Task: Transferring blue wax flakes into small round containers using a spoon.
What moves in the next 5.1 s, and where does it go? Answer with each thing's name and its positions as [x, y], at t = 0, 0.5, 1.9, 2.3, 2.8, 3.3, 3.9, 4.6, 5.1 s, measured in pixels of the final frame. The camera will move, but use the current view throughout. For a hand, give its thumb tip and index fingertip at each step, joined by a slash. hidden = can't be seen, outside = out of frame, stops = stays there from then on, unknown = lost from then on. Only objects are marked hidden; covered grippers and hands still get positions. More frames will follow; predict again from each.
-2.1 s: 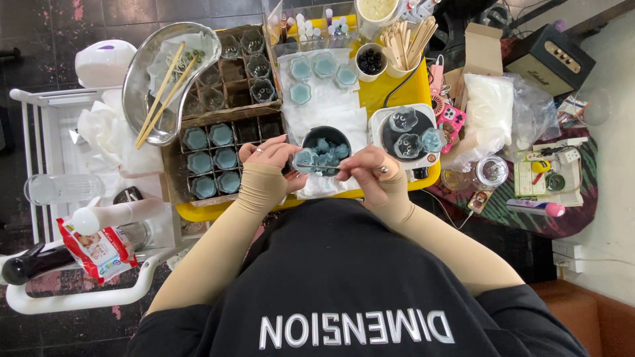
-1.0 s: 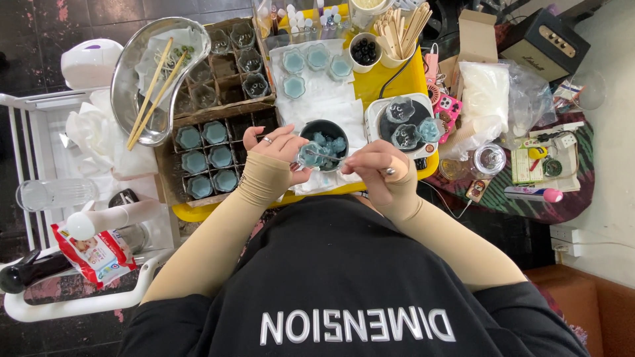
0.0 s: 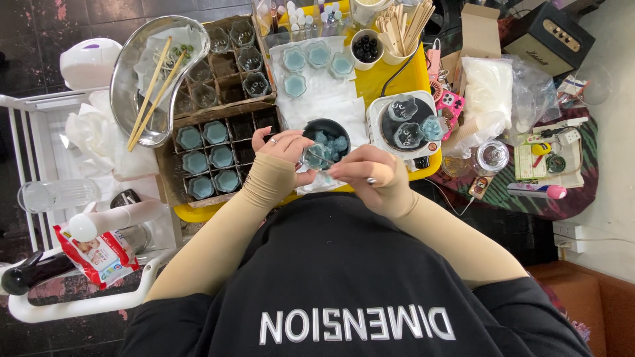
long thin metal spoon: [342, 173] [339, 174] [349, 188] [360, 175] [356, 167] [357, 161] [372, 155] [382, 157] [382, 156]
left hand: [313, 171]/[310, 148] [312, 172]/[309, 146] [319, 173]/[313, 142] [319, 171]/[314, 140] [316, 172]/[314, 141] [315, 166]/[307, 134] [321, 141]/[319, 143] [317, 131]/[310, 133] [307, 134]/[309, 133]
right hand: [342, 174]/[335, 172] [343, 173]/[335, 174] [352, 196]/[344, 196] [362, 182]/[363, 179] [366, 168]/[364, 171] [359, 163]/[356, 163] [380, 157]/[377, 156] [408, 164]/[392, 159] [397, 161]/[385, 158]

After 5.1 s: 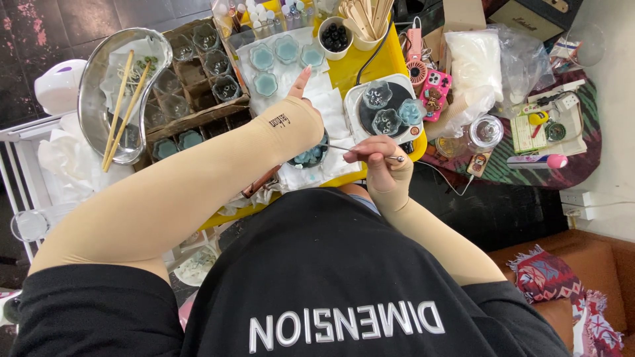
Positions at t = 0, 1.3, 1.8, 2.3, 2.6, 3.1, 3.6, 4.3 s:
long thin metal spoon: [357, 152] [334, 162] [350, 151] [356, 147] [365, 138] [363, 133] [358, 130] [360, 146]
small faceted glass cup: hidden hidden [281, 136] [269, 138] hidden hidden hidden [281, 183]
left hand: [283, 136]/[286, 134] [284, 132]/[289, 126] [273, 152]/[278, 126] [271, 157]/[264, 125] [322, 191]/[324, 163] [341, 178]/[335, 161] [331, 170]/[328, 165] [295, 191]/[266, 180]
right hand: [373, 155]/[361, 153] [330, 165]/[326, 160] [386, 152]/[377, 149] [389, 148]/[379, 147] [395, 140]/[383, 137] [389, 130]/[377, 130] [380, 125]/[367, 128] [385, 137]/[385, 129]

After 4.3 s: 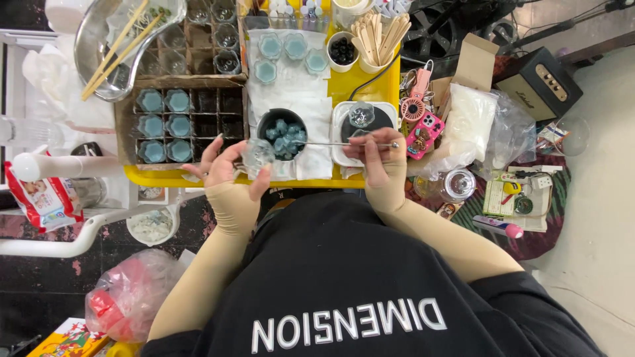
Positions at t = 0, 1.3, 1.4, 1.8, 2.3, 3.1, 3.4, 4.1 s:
long thin metal spoon: [345, 144] [335, 157] [336, 158] [348, 163] [327, 155] [360, 159] [399, 161] [492, 155]
small faceted glass cup: [258, 154] [250, 108] [250, 108] [249, 106] [247, 105] [241, 101] [253, 95] [395, 76]
left hand: [269, 166]/[244, 145] [254, 124]/[245, 102] [254, 124]/[245, 101] [254, 124]/[245, 101] [253, 123]/[244, 99] [247, 120]/[238, 92] [253, 119]/[248, 80] [379, 89]/[396, 69]
right hand: [371, 142]/[373, 135] [359, 162]/[365, 166] [360, 163]/[366, 167] [371, 167]/[380, 171] [351, 158]/[358, 164] [386, 166]/[398, 175] [427, 172]/[438, 181] [542, 167]/[543, 172]

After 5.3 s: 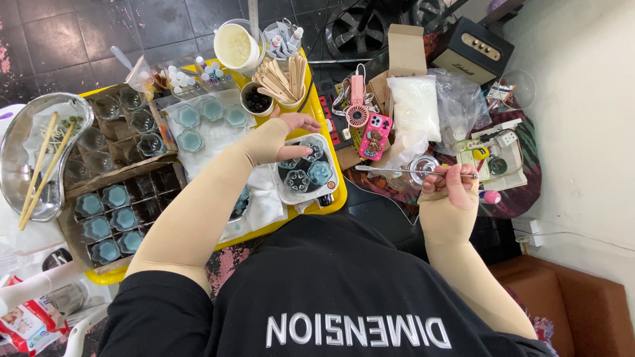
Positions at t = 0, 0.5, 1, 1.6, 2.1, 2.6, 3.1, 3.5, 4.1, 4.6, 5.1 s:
long thin metal spoon: [417, 172] [426, 169] [420, 172] [413, 171] [388, 170] [378, 183] [377, 184] [378, 187] [374, 196] [366, 201] [355, 204]
small faceted glass cup: [313, 148] hidden hidden [297, 175] stops
small faceted glass cup: [319, 173] [318, 177] [302, 193] [280, 214] [269, 225] [274, 218] [276, 222] [273, 224] [274, 212] stops
left hand: [308, 156]/[317, 130] [308, 196]/[316, 168] [312, 180]/[316, 167] [281, 230]/[277, 205] [276, 238]/[260, 223] [283, 226]/[261, 209] [280, 243]/[269, 215] [256, 230]/[271, 218] [262, 220]/[266, 207] [275, 229]/[266, 207] [273, 229]/[264, 208]
right hand: [458, 168]/[462, 170] [469, 167]/[469, 169] [463, 169]/[465, 172] [457, 165]/[456, 167] [428, 155]/[428, 156] [413, 163]/[417, 163] [410, 164]/[415, 164] [414, 169]/[418, 169] [413, 187]/[416, 189] [405, 191]/[407, 193] [387, 192]/[394, 192]

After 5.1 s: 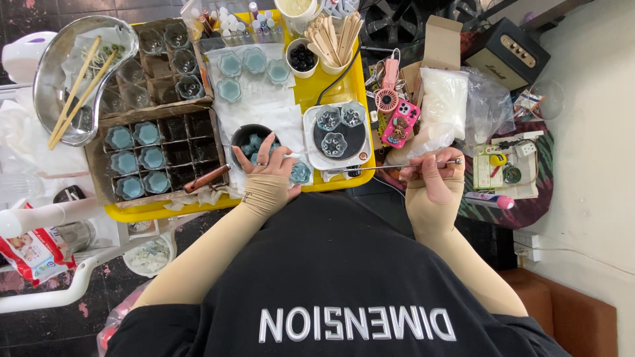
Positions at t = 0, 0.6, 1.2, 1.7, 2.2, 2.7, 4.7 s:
long thin metal spoon: [395, 167] [357, 167] [314, 185] [300, 188] [281, 199] [293, 179] [329, 150]
small faceted glass cup: [299, 173] [288, 171] [289, 169] [286, 162] [277, 161] [275, 170] hidden
left hand: [297, 189]/[292, 166] [297, 188]/[281, 164] [296, 184]/[277, 162] [293, 177]/[276, 155] [283, 174]/[265, 152] [277, 183]/[266, 160] [267, 145]/[272, 138]
right hand: [433, 158]/[439, 159] [385, 156]/[399, 151] [320, 189]/[331, 187] [295, 207]/[308, 198] [281, 229]/[285, 218] [289, 193]/[303, 185] [343, 148]/[352, 148]

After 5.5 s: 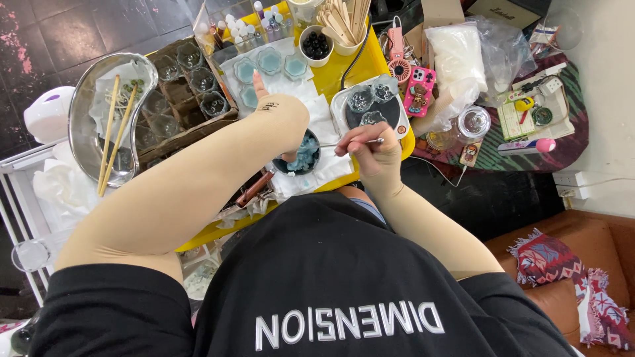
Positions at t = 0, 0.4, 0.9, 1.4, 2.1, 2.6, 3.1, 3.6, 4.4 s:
long thin metal spoon: [340, 145] [337, 148] [341, 151] [363, 141] [397, 121] [408, 116] [433, 96] [469, 90] [459, 93]
small faceted glass cup: hidden hidden [292, 137] [307, 158] hidden hidden [336, 173] [387, 141] [378, 142]
left hand: [280, 158]/[281, 139] [276, 159]/[275, 138] [283, 158]/[283, 128] [313, 178]/[301, 152] [337, 179]/[330, 167] [324, 177]/[322, 177] [348, 190]/[328, 166] [394, 157]/[384, 135] [382, 156]/[369, 138]
right hand: [351, 144]/[361, 141] [348, 150]/[358, 148] [354, 154]/[364, 152] [381, 141]/[390, 140] [424, 114]/[431, 110] [431, 109]/[439, 105] [478, 90]/[485, 86] [525, 89]/[531, 85] [512, 89]/[518, 85]

